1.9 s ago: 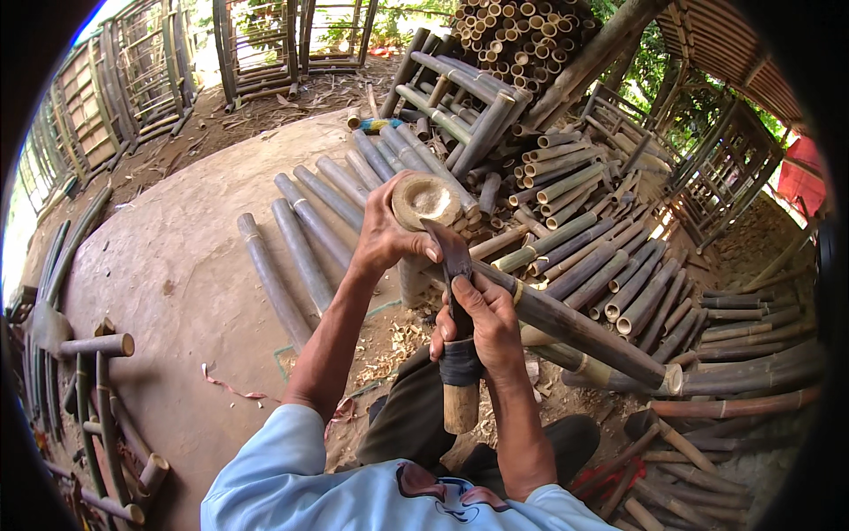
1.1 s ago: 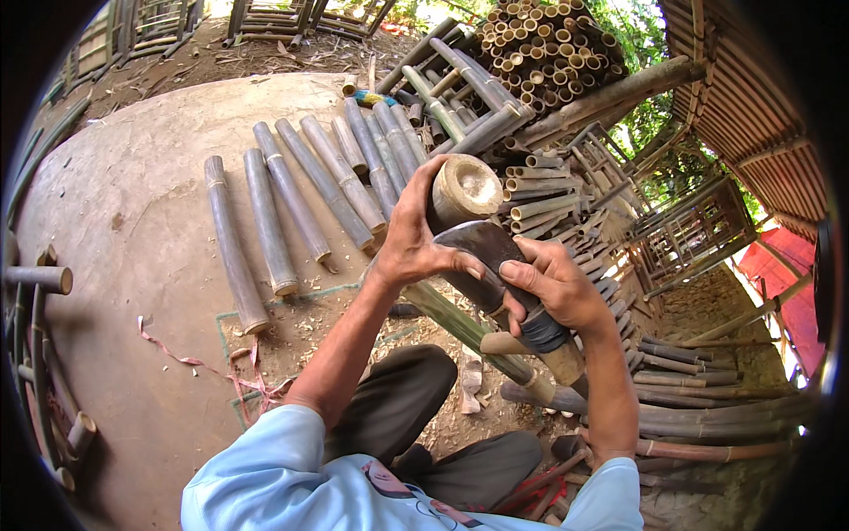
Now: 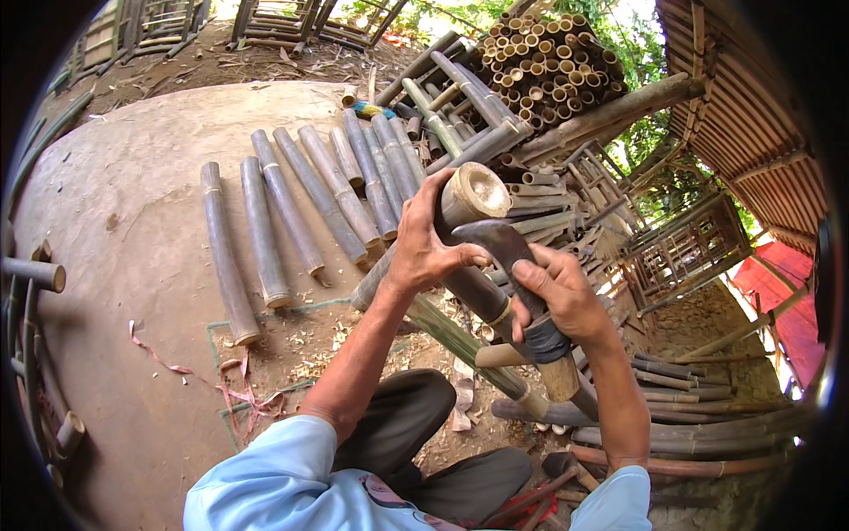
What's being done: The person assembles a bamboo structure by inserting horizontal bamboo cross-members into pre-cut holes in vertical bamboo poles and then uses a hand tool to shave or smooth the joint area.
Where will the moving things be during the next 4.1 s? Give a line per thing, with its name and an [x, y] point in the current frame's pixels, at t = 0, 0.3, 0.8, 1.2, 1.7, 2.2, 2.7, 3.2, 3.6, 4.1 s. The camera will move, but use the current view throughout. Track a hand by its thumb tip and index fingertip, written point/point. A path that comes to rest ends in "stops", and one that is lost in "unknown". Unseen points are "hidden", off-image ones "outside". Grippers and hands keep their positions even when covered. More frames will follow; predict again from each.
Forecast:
bamboo frame with two posts and crossbars: [491, 308] [496, 312] [489, 302] [488, 303] [491, 313] [481, 318] [474, 324] [477, 336] [464, 338] [452, 348]
curved knife with wrapped wooden handle: [533, 308] [539, 306] [525, 303] [530, 310] [536, 310] [527, 316] [514, 342] [521, 347] [500, 367] [492, 373]
left hand: [497, 260]/[457, 171] [492, 265]/[455, 170] [501, 258]/[461, 181] [502, 260]/[476, 170] [494, 263]/[465, 179] [488, 267]/[461, 192] [474, 277]/[462, 199] [475, 282]/[458, 212] [462, 290]/[454, 217] [448, 305]/[444, 229]
right hand: [519, 262]/[504, 273] [515, 261]/[502, 271] [517, 257]/[503, 261] [520, 263]/[504, 272] [516, 258]/[502, 274] [535, 257]/[511, 265] [498, 286]/[484, 304] [517, 286]/[501, 299] [487, 305]/[476, 320] [485, 313]/[468, 322]

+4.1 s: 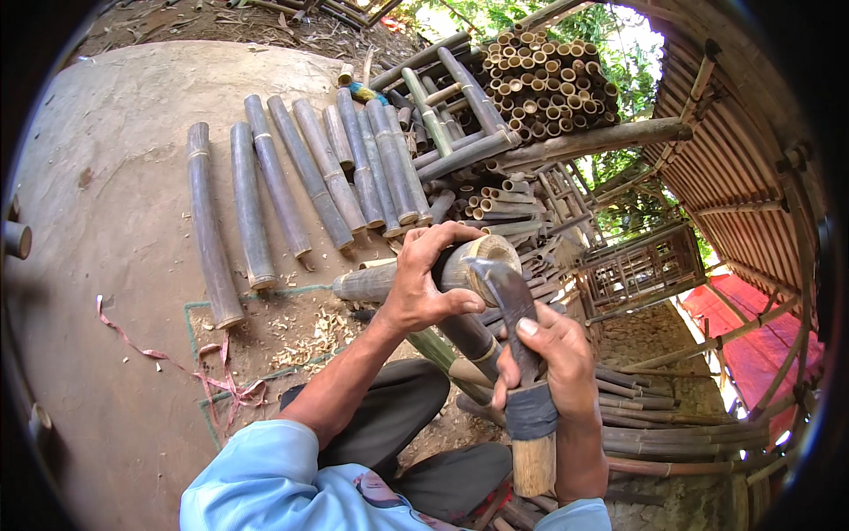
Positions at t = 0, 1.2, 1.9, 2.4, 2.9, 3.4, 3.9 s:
bamboo frame with two posts and crossbars: [480, 348] [493, 337] [533, 393] [474, 362] [467, 381] [451, 361] [465, 373]
curved knife with wrapped wooden handle: [527, 372] [507, 344] [468, 373] [482, 342] [474, 391] [467, 367] [482, 377]
left hand: [485, 312]/[476, 239] [489, 312]/[467, 208] [464, 344]/[434, 232] [463, 334]/[424, 252] [464, 366]/[414, 253] [462, 339]/[401, 252] [466, 344]/[410, 261]
right hand: [527, 322]/[506, 328] [523, 306]/[499, 318] [469, 343]/[440, 348] [502, 303]/[482, 318] [472, 358]/[444, 365] [470, 326]/[444, 331] [473, 343]/[451, 355]

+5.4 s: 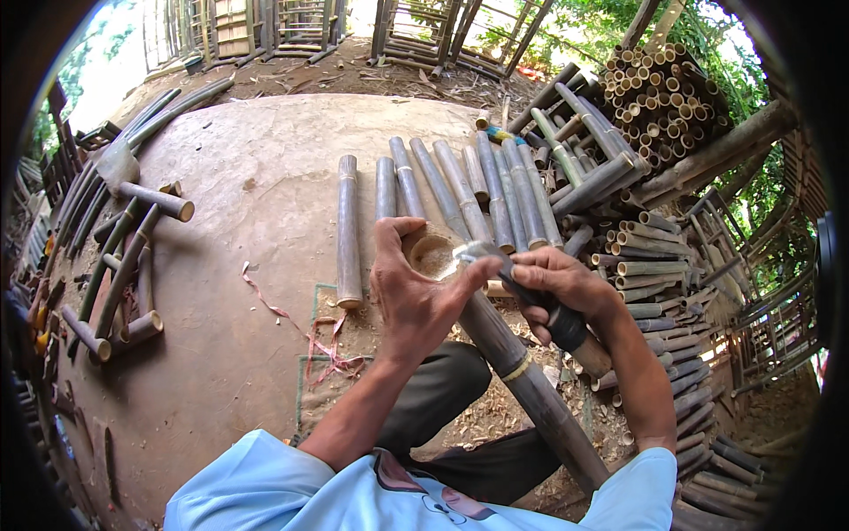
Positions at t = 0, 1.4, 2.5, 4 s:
bamboo frame with two posts and crossbars: [524, 378] [601, 359] [636, 262] [640, 364]
curved knife with wrapped wooden handle: [547, 309] [625, 458] [690, 367] [537, 528]
left hand: [497, 265]/[423, 222] [550, 232]/[567, 188] [625, 405]/[646, 331] [579, 517]/[661, 478]
right hand: [517, 265]/[510, 289] [654, 452]/[649, 438] [713, 337]/[700, 332] [578, 526]/[559, 512]

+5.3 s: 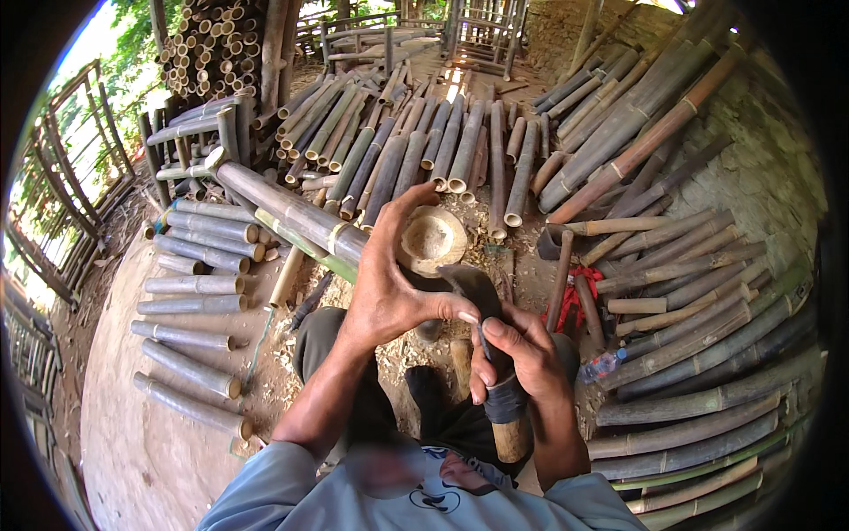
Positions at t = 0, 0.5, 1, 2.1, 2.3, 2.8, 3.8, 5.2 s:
bamboo frame with two posts and crossbars: [295, 215] [290, 223] [287, 225] [266, 241] [265, 243] [260, 250] [288, 227] [329, 196]
curved knife with wrapped wooden handle: [496, 365] [487, 375] [492, 333] [485, 361] [489, 384] [496, 348] [529, 320] [503, 314]
left hand: [478, 321]/[433, 191] [461, 339]/[422, 210] [470, 314]/[413, 224] [450, 346]/[390, 256] [446, 365]/[386, 255] [445, 346]/[374, 273] [487, 284]/[422, 190] [508, 247]/[503, 199]
right hand: [493, 319]/[477, 338] [473, 333]/[459, 347] [502, 283]/[489, 306] [477, 321]/[463, 333] [471, 350]/[461, 366] [481, 305]/[467, 324] [543, 269]/[524, 283] [531, 270]/[516, 279]

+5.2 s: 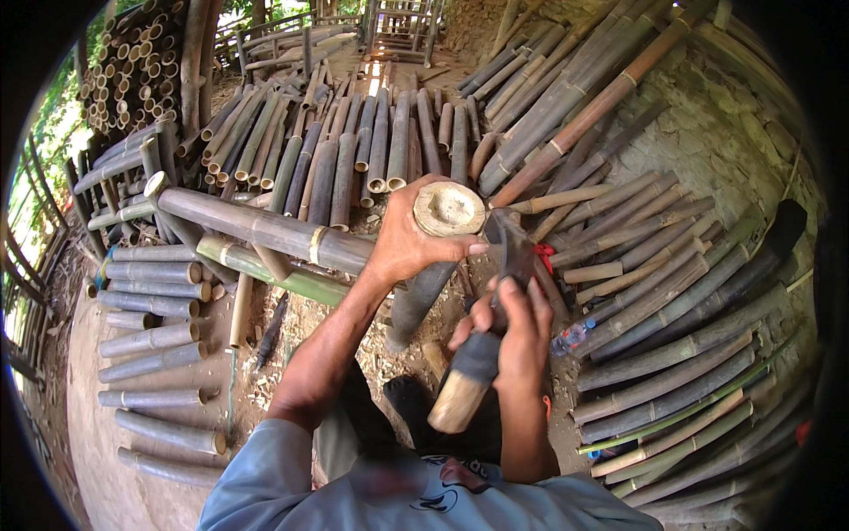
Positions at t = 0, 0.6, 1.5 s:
curved knife with wrapped wooden handle: [490, 325] [492, 353] [494, 352]
left hand: [481, 256]/[466, 205] [472, 267]/[444, 186] [480, 273]/[437, 185]
right hand: [511, 277]/[495, 287] [494, 298]/[472, 313] [495, 297]/[470, 313]

